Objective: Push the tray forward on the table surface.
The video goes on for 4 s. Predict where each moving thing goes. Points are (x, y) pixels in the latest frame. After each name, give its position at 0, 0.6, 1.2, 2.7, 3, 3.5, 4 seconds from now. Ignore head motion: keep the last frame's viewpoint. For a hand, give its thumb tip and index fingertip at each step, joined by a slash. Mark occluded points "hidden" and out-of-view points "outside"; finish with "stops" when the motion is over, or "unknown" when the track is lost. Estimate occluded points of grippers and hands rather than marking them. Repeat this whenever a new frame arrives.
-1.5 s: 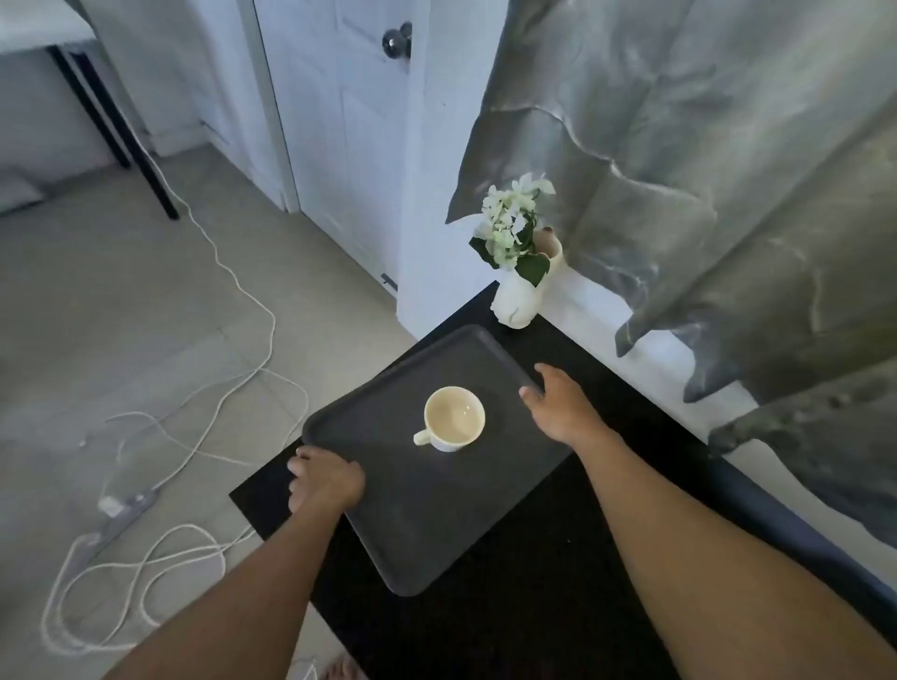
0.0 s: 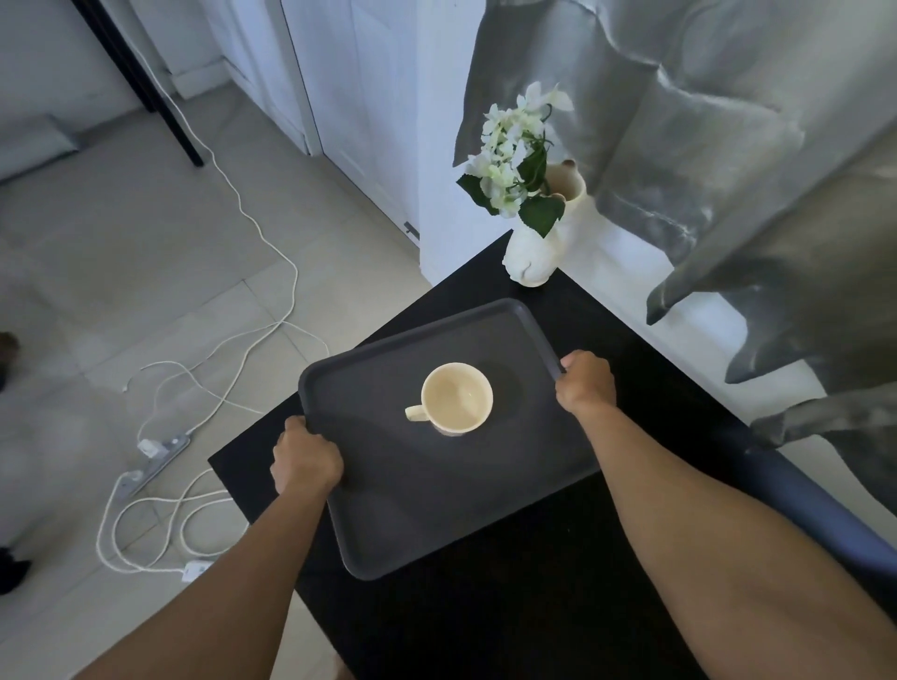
dark gray tray: (448, 436) (517, 426) (573, 436) (595, 412) stops
cream cup: (457, 400) (535, 397) (601, 420) (620, 403) stops
left hand: (316, 440)/(307, 424) (386, 383)/(380, 363) (476, 344)/(477, 331) (523, 318)/(523, 312) (522, 320)/(521, 314) (516, 320)/(518, 313) (552, 320)/(554, 315)
right hand: (564, 385)/(564, 378) (652, 423)/(647, 428) (718, 509)/(706, 519) (713, 500)/(711, 501) (713, 503)/(712, 502) (719, 504)/(725, 499) (739, 491)/(727, 486)

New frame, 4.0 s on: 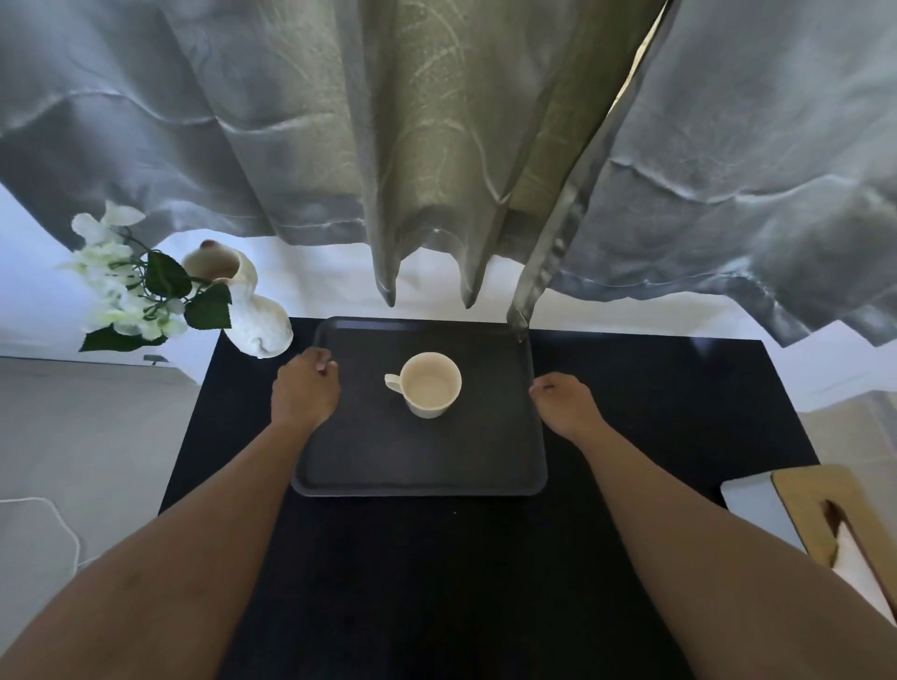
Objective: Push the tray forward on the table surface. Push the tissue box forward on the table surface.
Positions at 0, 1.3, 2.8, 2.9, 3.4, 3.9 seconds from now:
white tissue box with wooden lid: (830, 541) (830, 541) (803, 567) (804, 565) (773, 488) (709, 423)
left hand: (328, 364)/(329, 356) (796, 447)/(778, 444) (810, 499)/(764, 483) (803, 504)/(761, 487) (755, 449)/(722, 447) (682, 404)/(650, 410)
right hand: (537, 388)/(532, 388) outside outside outside/(895, 640) (889, 515)/(882, 519) (807, 425)/(794, 421)

